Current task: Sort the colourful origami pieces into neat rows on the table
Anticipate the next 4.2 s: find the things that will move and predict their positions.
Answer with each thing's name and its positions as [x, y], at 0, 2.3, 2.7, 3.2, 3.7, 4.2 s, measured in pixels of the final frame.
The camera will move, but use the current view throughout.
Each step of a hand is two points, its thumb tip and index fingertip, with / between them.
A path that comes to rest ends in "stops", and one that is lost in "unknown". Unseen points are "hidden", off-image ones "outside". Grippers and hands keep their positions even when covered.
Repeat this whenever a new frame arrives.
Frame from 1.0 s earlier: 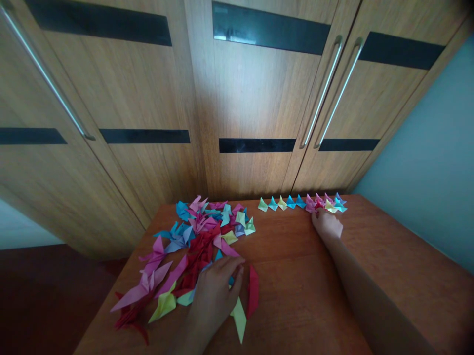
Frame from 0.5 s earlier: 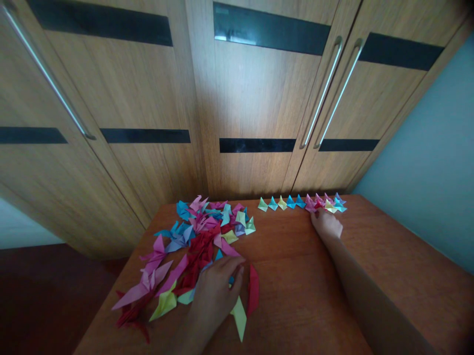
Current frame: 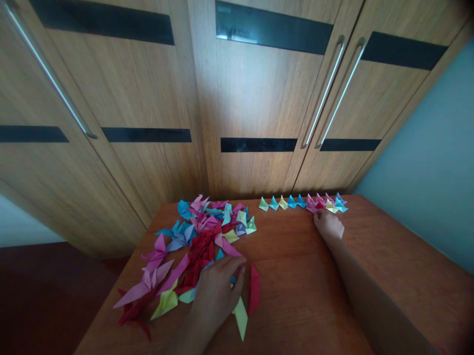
red origami crane: hidden hidden [224, 255] [258, 236] [251, 247] [250, 250]
left hand: [241, 269]/[248, 263] [180, 287]/[187, 282] [216, 265]/[218, 258] [246, 238]/[252, 236] [241, 253]/[243, 243] [240, 254]/[244, 246]
right hand: [316, 214]/[316, 214] [285, 226]/[283, 228] [285, 227]/[283, 229] [272, 240]/[268, 230] [261, 248]/[257, 244] [257, 252]/[254, 247]

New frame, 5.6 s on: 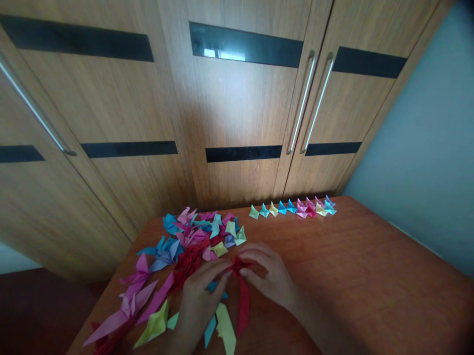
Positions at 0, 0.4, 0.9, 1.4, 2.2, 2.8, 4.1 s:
red origami crane: [238, 264] [234, 265] [294, 222] [290, 215] stops
left hand: [226, 272]/[232, 265] [224, 268]/[228, 259] [226, 272]/[232, 264] [224, 274]/[233, 265] [225, 274]/[232, 264] [217, 269]/[225, 260] [175, 262]/[179, 259]
right hand: [243, 272]/[239, 259] [245, 267]/[241, 265] [299, 227]/[300, 226] [293, 220]/[296, 222] [293, 220]/[296, 224] [294, 220]/[296, 223] [280, 229]/[282, 238]

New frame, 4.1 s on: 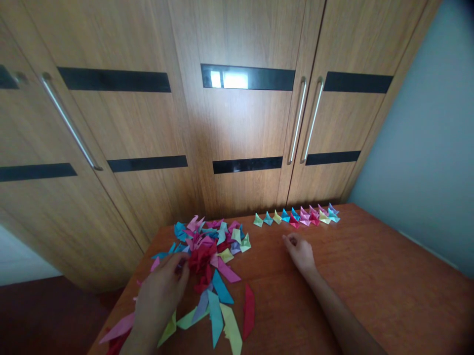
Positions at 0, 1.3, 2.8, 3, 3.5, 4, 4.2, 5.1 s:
red origami crane: [196, 261] [240, 272] [292, 232] [290, 231] [287, 225] stops
left hand: [187, 264]/[189, 262] [231, 278]/[236, 271] [225, 274]/[230, 261] [225, 276]/[231, 264] [224, 278]/[230, 266] [225, 278]/[231, 266] [219, 273]/[224, 263] [193, 291]/[198, 286]
right hand: [284, 236]/[286, 245] [246, 277]/[241, 271] [295, 238]/[298, 240] [292, 237]/[296, 239] [288, 231]/[293, 234] [290, 232]/[292, 234] [289, 231]/[292, 236] [267, 253]/[269, 257]

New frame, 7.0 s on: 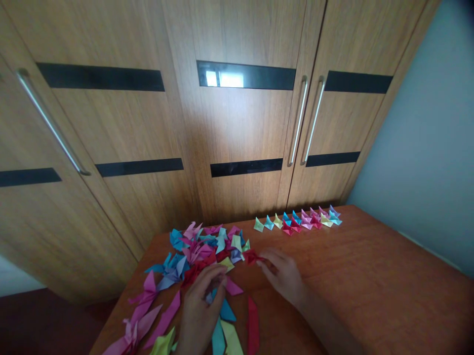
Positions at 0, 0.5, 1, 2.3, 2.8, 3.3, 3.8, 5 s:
red origami crane: [251, 257] [280, 238] [277, 232] stops
red origami crane: hidden hidden hidden [191, 277] [193, 269] [238, 282] [241, 281] [274, 242]
left hand: [225, 280]/[228, 270] [223, 281]/[228, 272] [223, 283]/[230, 274] [186, 282]/[187, 284] [183, 277]/[186, 275] [227, 289]/[234, 280] [232, 289]/[234, 278] [229, 285]/[233, 279]
right hand: [261, 261]/[258, 259] [281, 242]/[284, 245] [279, 237]/[283, 240] [267, 258]/[270, 266] [266, 258]/[269, 266] [249, 278]/[244, 271] [247, 282]/[243, 276] [277, 248]/[280, 250]

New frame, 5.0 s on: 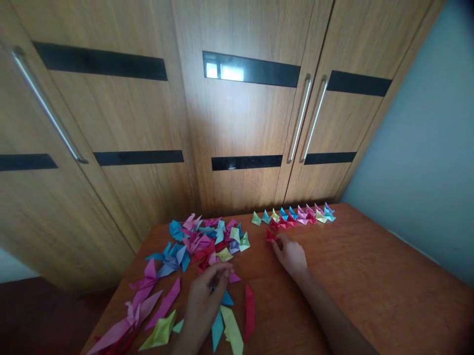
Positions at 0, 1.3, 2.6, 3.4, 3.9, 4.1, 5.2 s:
red origami crane: [271, 235] [265, 229] stops
red origami crane: hidden hidden [204, 265] [204, 265] [203, 267] [203, 267] [240, 273]
left hand: [228, 272]/[232, 267] [227, 278]/[234, 272] [208, 269]/[203, 261] [206, 271]/[202, 260] [199, 275]/[197, 277] [197, 276]/[197, 277] [230, 280]/[234, 280]
right hand: [274, 240]/[276, 243] [268, 237]/[271, 241] [272, 256]/[272, 260] [272, 256]/[273, 259] [272, 256]/[273, 260] [272, 256]/[272, 260] [269, 262]/[266, 264]

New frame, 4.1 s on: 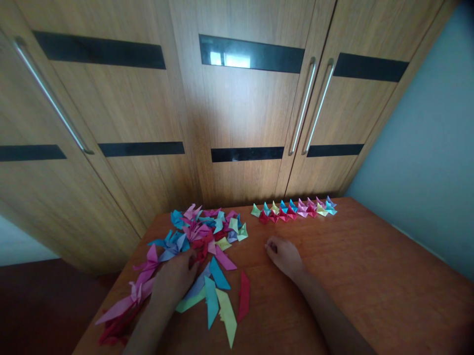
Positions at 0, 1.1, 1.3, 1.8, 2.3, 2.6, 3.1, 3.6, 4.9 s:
red origami crane: [201, 254] [236, 261] [235, 260] [239, 265] [240, 262] [249, 260] [252, 254] [261, 226] [260, 223]
left hand: [195, 262]/[195, 263] [225, 266]/[229, 267] [226, 264]/[230, 264] [229, 267]/[234, 267] [233, 265]/[238, 260] [243, 268]/[247, 259] [250, 267]/[250, 263] [264, 237]/[265, 240] [267, 231]/[267, 231]
right hand: [269, 246]/[269, 250] [265, 252]/[262, 254] [255, 264]/[250, 262] [249, 267]/[246, 268] [252, 261]/[250, 265] [258, 255]/[256, 261] [263, 246]/[259, 250] [278, 240]/[274, 243] [276, 240]/[273, 244]

